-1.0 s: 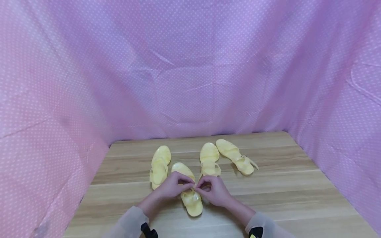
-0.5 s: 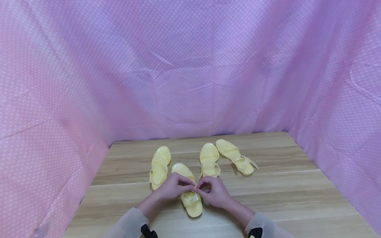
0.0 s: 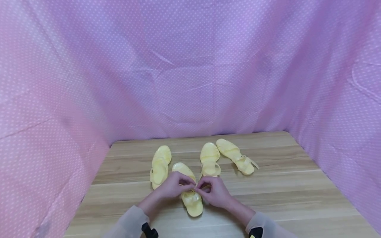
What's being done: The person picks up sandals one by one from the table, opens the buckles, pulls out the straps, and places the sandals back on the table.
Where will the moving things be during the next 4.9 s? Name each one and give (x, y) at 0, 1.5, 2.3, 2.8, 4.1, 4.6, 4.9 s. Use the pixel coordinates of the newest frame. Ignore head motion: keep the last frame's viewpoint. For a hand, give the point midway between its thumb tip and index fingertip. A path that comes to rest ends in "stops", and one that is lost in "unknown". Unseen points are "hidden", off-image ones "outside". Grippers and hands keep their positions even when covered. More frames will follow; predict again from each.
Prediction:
right hand: (194, 192) (194, 193) (206, 190) (192, 191) (193, 191) stops

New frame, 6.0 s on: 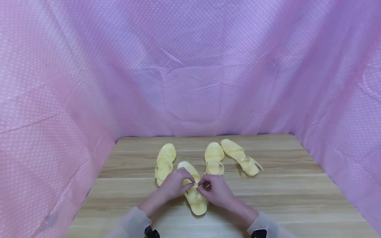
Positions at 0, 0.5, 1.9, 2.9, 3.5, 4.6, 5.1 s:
pale yellow sandal: (193, 188) (193, 188) (193, 188) (193, 188) (192, 188) (191, 176) (189, 159)
left hand: (193, 186) (193, 186) (194, 187) (193, 186) (194, 186) (193, 153) (192, 141)
right hand: (196, 190) (197, 190) (197, 190) (197, 190) (197, 190) (191, 192) (189, 174)

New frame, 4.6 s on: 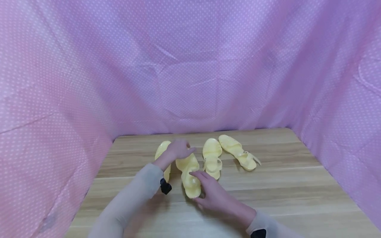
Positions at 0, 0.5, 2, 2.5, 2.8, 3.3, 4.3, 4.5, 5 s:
pale yellow sandal: (189, 173) (187, 156) stops
pale yellow sandal: (212, 159) (212, 159) (212, 158) (210, 181) (206, 192) (206, 195) stops
left hand: (190, 150) (189, 138) (212, 140) (220, 163) (221, 177) (201, 179) (193, 202) (194, 202) (196, 202)
right hand: (189, 188) (187, 171) (208, 169) (197, 193) (187, 204) (190, 194) (196, 200) stops

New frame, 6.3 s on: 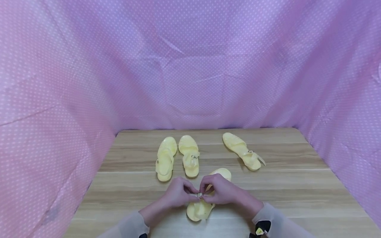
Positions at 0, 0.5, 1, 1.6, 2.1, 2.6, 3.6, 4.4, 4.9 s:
left hand: (198, 200) (198, 199) (199, 200) (198, 200) (197, 200) (197, 200) (197, 200) (197, 201) (197, 190)
right hand: (200, 198) (201, 198) (199, 197) (198, 197) (201, 197) (201, 198) (201, 198) (204, 197) (193, 191)

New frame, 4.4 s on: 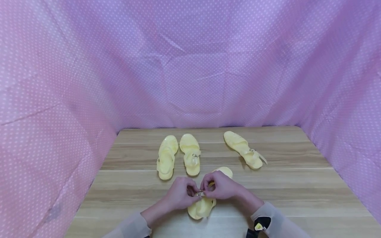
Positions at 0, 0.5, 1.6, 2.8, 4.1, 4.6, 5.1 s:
left hand: (198, 199) (198, 189) (199, 192) stops
right hand: (205, 196) (194, 190) (203, 191) (203, 190) (201, 191) (203, 193) (202, 194)

